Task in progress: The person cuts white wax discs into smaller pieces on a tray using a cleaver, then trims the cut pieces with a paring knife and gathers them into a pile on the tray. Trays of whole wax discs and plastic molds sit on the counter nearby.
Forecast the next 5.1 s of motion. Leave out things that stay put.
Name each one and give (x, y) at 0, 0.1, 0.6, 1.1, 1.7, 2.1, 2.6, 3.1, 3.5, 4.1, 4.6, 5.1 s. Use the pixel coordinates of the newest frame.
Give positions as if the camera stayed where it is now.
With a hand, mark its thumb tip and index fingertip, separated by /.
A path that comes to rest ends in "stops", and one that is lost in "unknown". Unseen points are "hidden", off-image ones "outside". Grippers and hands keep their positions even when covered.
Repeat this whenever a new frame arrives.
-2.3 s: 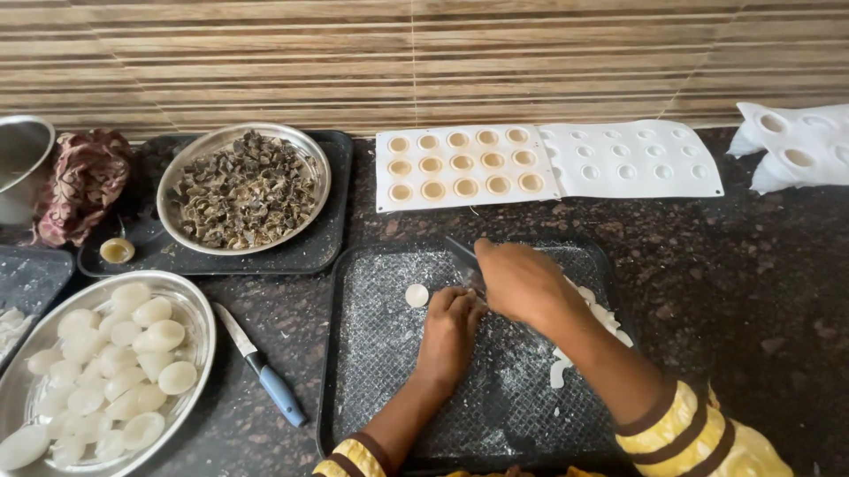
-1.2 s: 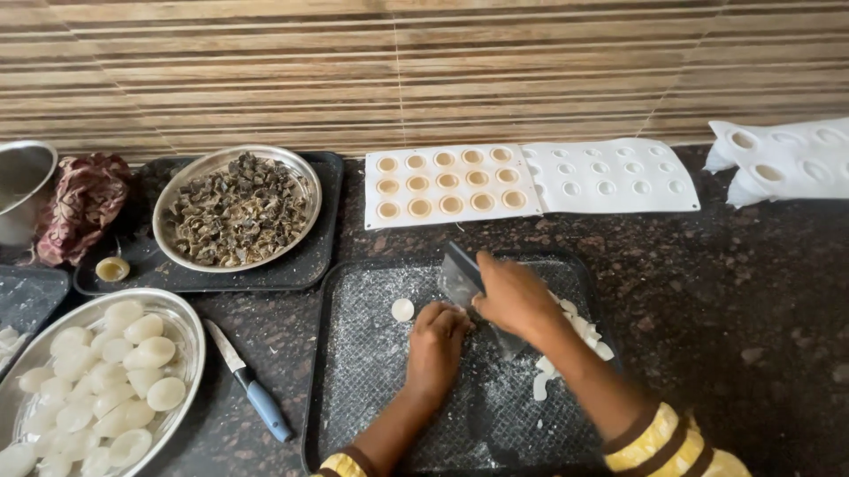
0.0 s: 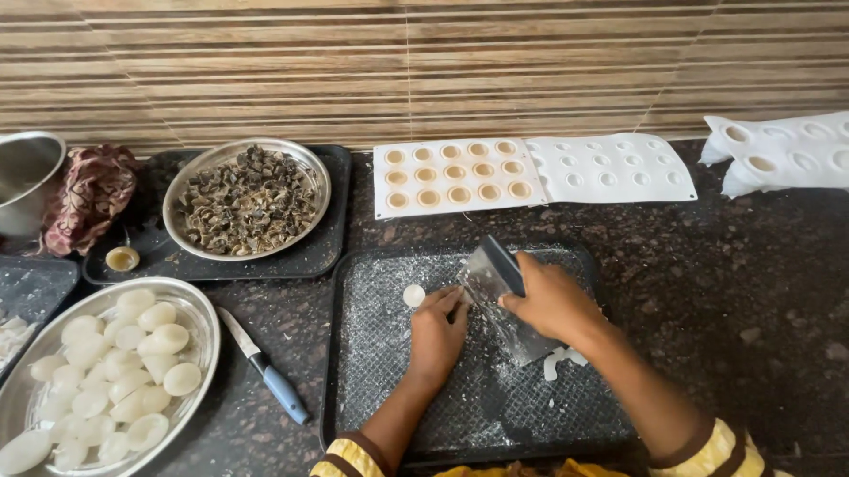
metal scraper with dark handle: (504, 299) (502, 298) (493, 281) (494, 276) (493, 276) (474, 272) (518, 282) (495, 298) (468, 269) (460, 261) (447, 260) (553, 263)
left hand: (466, 304)/(462, 286) (469, 305)/(461, 287) (470, 305)/(471, 297) (464, 307)/(470, 298) (466, 306)/(470, 299) (465, 303)/(466, 299) (476, 309)/(459, 305) (464, 305)/(465, 301) (463, 306)/(466, 307) (469, 306)/(467, 304) (463, 307)/(461, 304) (449, 326)/(461, 275)
right hand: (503, 301)/(520, 272) (500, 302)/(517, 266) (498, 292)/(502, 259) (499, 285)/(504, 257) (496, 286)/(504, 255) (488, 287)/(493, 256) (519, 287)/(534, 259) (496, 305)/(511, 275) (488, 292)/(497, 265) (483, 281)/(487, 257) (466, 277)/(469, 249) (554, 271)/(575, 250)

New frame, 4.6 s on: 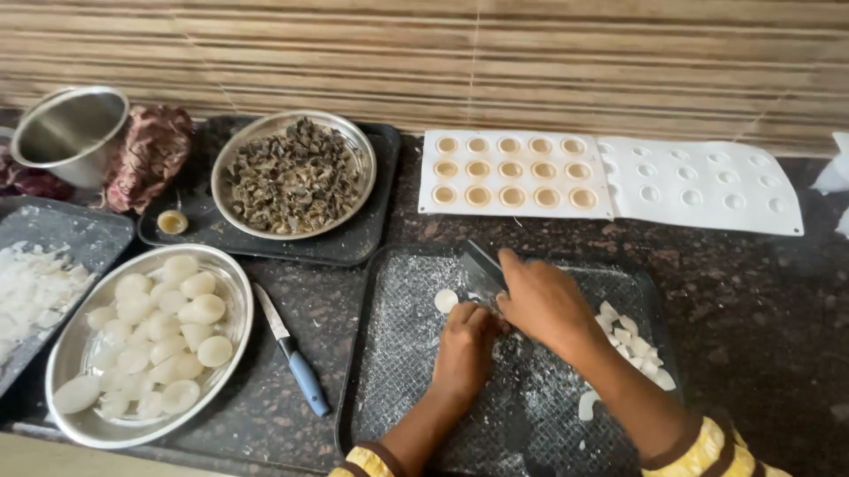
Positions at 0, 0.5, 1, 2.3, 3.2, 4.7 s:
metal scraper with dark handle: (484, 274) (604, 297) (659, 336) (528, 346) hidden (537, 314)
white wax disc: (446, 301) (446, 301) (446, 301) (423, 293) (381, 278) (500, 312)
white wax disc: hidden (508, 308) (543, 289) hidden (510, 276) hidden
left hand: (495, 327)/(493, 323) (477, 343)/(497, 291) (536, 338)/(558, 280) (435, 308)/(423, 282) (383, 288)/(367, 265) (501, 317)/(498, 311)
right hand: (502, 297)/(510, 266) (604, 307)/(634, 285) (661, 343)/(688, 316) (525, 347)/(549, 319) (478, 285)/(491, 275) (541, 320)/(567, 277)

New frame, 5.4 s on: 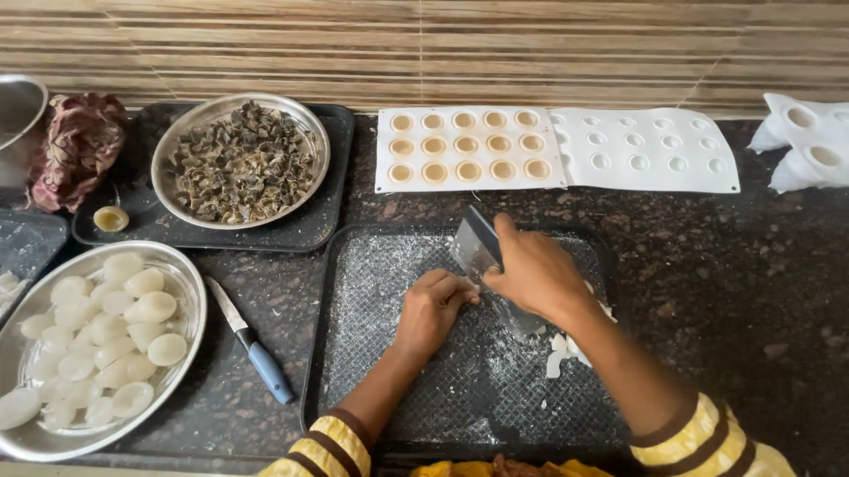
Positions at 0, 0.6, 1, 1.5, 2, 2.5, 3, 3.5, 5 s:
metal scraper with dark handle: (487, 265) (483, 262) (514, 281) (531, 282) (512, 293) (491, 271) (471, 243) (529, 273) (506, 269)
right hand: (494, 274)/(509, 234) (489, 281)/(509, 231) (513, 278)/(524, 243) (536, 282)/(557, 250) (514, 296)/(540, 254) (497, 278)/(518, 233) (478, 266)/(493, 230) (529, 270)/(542, 246) (509, 277)/(525, 233)

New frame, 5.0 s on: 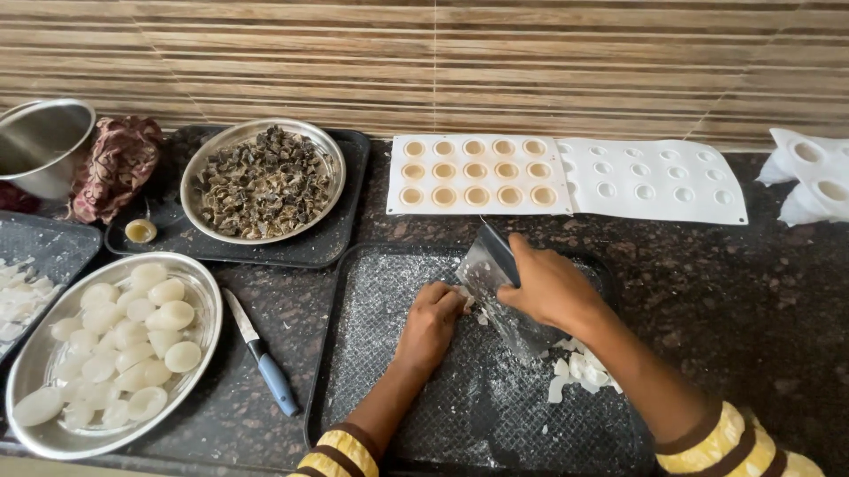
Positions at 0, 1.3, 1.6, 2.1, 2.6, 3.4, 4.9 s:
metal scraper with dark handle: (499, 286) (474, 268) (524, 288) (565, 289) (541, 303) (504, 322) (465, 266)
left hand: (460, 306)/(463, 301) (453, 294)/(451, 288) (457, 298)/(450, 284) (459, 306)/(459, 287) (484, 275)/(481, 267) (464, 304)/(467, 297) (455, 307)/(462, 303)
right hand: (501, 294)/(518, 252) (476, 279)/(496, 242) (520, 291)/(540, 256) (561, 284)/(596, 250) (534, 299)/(566, 266) (501, 324)/(527, 285) (476, 298)/(485, 256)

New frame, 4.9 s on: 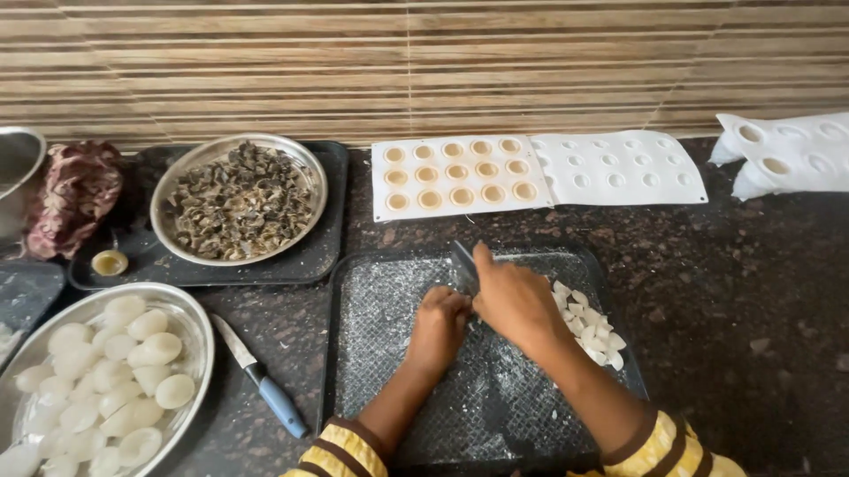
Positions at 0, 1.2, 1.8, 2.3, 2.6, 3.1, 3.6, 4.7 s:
metal scraper with dark handle: (466, 268) (437, 261) (275, 215) (280, 222) stops
blue-handled paring knife: (259, 375) (259, 375) (257, 366) (343, 307) (483, 333) (525, 348) (535, 343) (509, 321)
white wax disc: hidden hidden hidden hidden (434, 331) (460, 317) (481, 305) hidden
left hand: (460, 310)/(467, 305) (357, 342)/(357, 334) (283, 383)/(256, 372) (320, 362)/(303, 334) (456, 386)/(457, 354) (466, 323)/(461, 302) (479, 310)/(471, 298) (487, 319)/(483, 315)
right hand: (483, 298)/(487, 257) (432, 258)/(462, 234) (266, 245)/(254, 221) (354, 307)/(355, 278) (493, 319)/(483, 323) (522, 357)/(524, 335) (526, 348)/(525, 341) (521, 347)/(530, 351)

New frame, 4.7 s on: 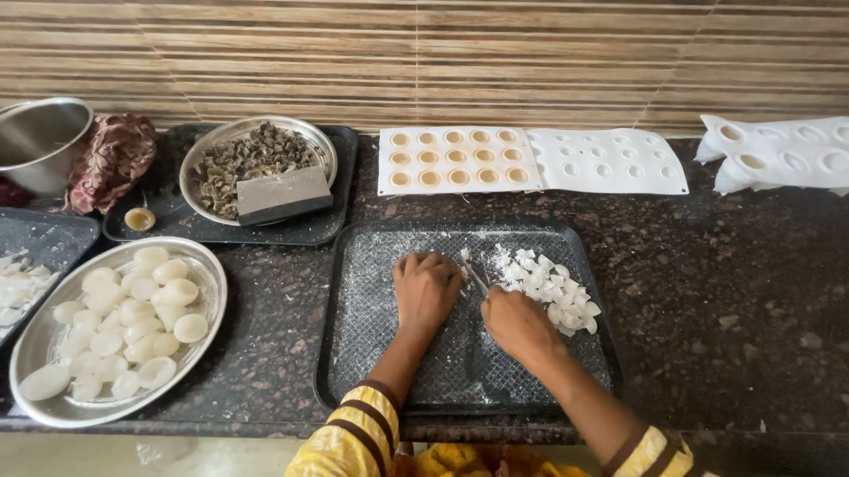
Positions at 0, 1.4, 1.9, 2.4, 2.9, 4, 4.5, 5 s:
blue-handled paring knife: (480, 284) (479, 284) (477, 329) (460, 287) (490, 284) (488, 238) (512, 270) (455, 291)
left hand: (457, 276)/(455, 273) (451, 274)/(452, 264) (423, 284)/(415, 267) (428, 284)/(425, 266) (422, 281)/(426, 267) (423, 274)/(427, 266) stops
right hand: (487, 301)/(497, 308) (490, 307)/(490, 299) (461, 296)/(469, 283) (479, 294)/(480, 293) (460, 280)/(464, 287) (444, 258)/(449, 259) (466, 274)/(474, 281) (463, 294)/(467, 299)

